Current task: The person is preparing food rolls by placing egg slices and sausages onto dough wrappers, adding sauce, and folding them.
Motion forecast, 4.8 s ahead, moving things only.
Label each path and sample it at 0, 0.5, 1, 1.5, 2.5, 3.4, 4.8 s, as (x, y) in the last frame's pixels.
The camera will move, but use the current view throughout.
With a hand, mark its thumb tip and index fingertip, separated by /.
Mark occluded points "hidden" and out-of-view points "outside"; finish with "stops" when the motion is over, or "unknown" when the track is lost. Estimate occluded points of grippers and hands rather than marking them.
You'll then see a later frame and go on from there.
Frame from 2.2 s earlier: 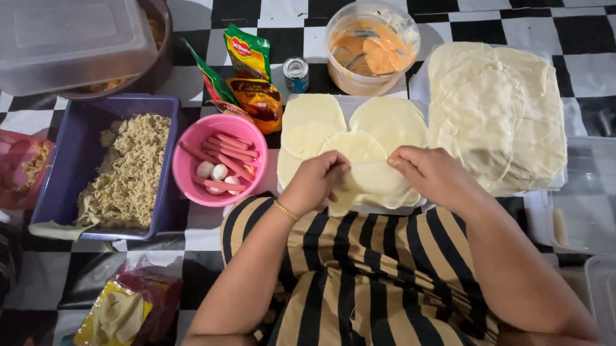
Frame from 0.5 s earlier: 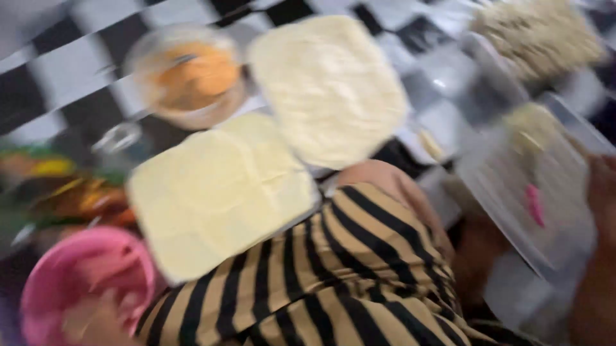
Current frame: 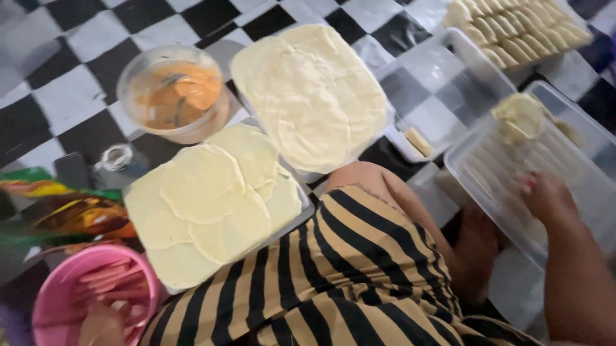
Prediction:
small knife with pink handle: (529, 181) (405, 139) (212, 178) (210, 185) (201, 192) (207, 197) (91, 235)
peeled boiled egg: (119, 308) (100, 217) (171, 192) (177, 187) (173, 194) (177, 196) (46, 249)
left hand: (132, 305)/(113, 305) (88, 240)/(93, 227) (170, 203)/(162, 184) (176, 197)/(174, 178) (182, 199)/(172, 181) (188, 200)/(182, 185) (36, 257)/(24, 245)
right hand: (529, 190)/(533, 181) (378, 87)/(371, 80) (206, 170)/(200, 183) (210, 181)/(197, 176) (208, 199)/(190, 183) (211, 199)/(195, 179) (86, 241)/(60, 228)

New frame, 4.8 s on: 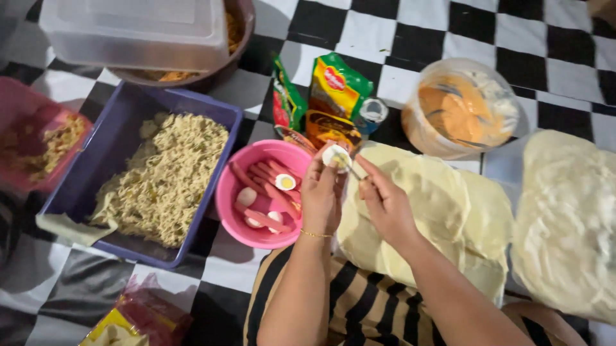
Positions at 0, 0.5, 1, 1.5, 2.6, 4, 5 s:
small knife with pink handle: (357, 176) (393, 192) (394, 186) (387, 187) (400, 207) (386, 193) (432, 250)
peeled boiled egg: (336, 159) (381, 179) (381, 179) (370, 180) (343, 171) (365, 181) (397, 210)
left hand: (335, 163)/(330, 144) (381, 186)/(379, 168) (378, 184)/(379, 168) (365, 184)/(370, 171) (343, 173)/(347, 159) (363, 184)/(365, 171) (393, 216)/(402, 199)
right hand: (363, 183)/(359, 158) (398, 203)/(395, 176) (402, 194)/(397, 178) (392, 195)/(387, 173) (393, 208)/(393, 199) (394, 205)/(390, 182) (434, 261)/(426, 234)

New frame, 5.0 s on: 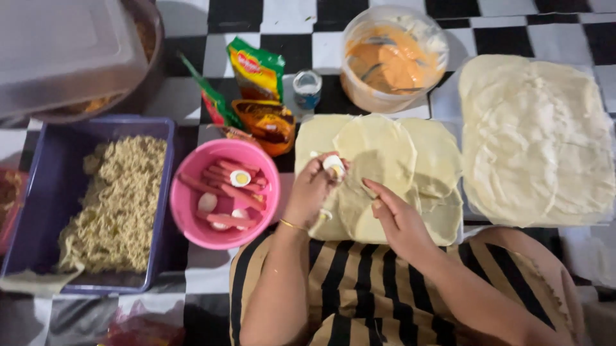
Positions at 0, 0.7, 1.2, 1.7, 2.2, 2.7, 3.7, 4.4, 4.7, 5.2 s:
small knife with pink handle: (372, 195) (381, 186) (399, 182) (390, 221) (394, 235) (393, 200) (386, 170) (386, 183) (388, 177) (382, 176)
peeled boiled egg: (334, 167) (367, 176) (353, 171) (367, 209) (360, 196) (376, 180) (358, 175) (350, 157) (369, 166) (369, 167)
boiled egg slice: hidden hidden (400, 176) (385, 215) stops
left hand: (330, 174)/(337, 155) (367, 181)/(373, 166) (351, 169)/(358, 158) (376, 221)/(371, 214) (371, 203)/(369, 200) (376, 183)/(379, 170) (350, 168)/(356, 160) (363, 157)/(354, 150) (364, 165)/(367, 152) (370, 168)/(374, 156)
right hand: (376, 205)/(365, 182) (390, 198)/(382, 167) (409, 196)/(402, 173) (402, 232)/(396, 221) (406, 239)/(400, 230) (400, 212)/(389, 189) (392, 185)/(385, 164) (400, 192)/(392, 181) (396, 188)/(385, 167) (393, 190)/(382, 166)

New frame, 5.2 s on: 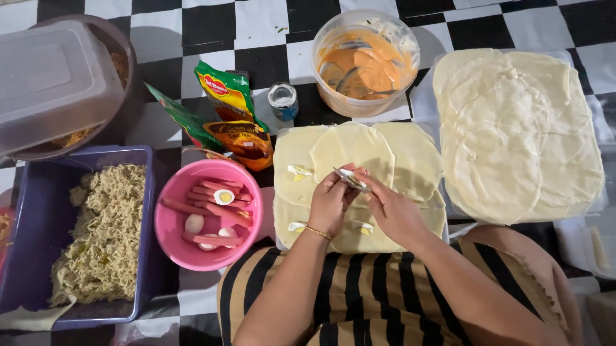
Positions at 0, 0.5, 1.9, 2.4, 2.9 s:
small knife with pink handle: (360, 186) (355, 181) (445, 180) (452, 174) (449, 171)
peeled boiled egg: (347, 177) (349, 178) (385, 182) (403, 226) (401, 230)
boiled egg slice: hidden (354, 174) (400, 170) stops
left hand: (348, 178)/(352, 164) (344, 177)/(350, 166) (390, 200)/(396, 187) (402, 233)/(407, 217) (288, 170)/(287, 159)
right hand: (372, 200)/(359, 175) (367, 191)/(359, 169) (454, 184)/(450, 170) (456, 188)/(451, 171) (460, 182)/(454, 170)

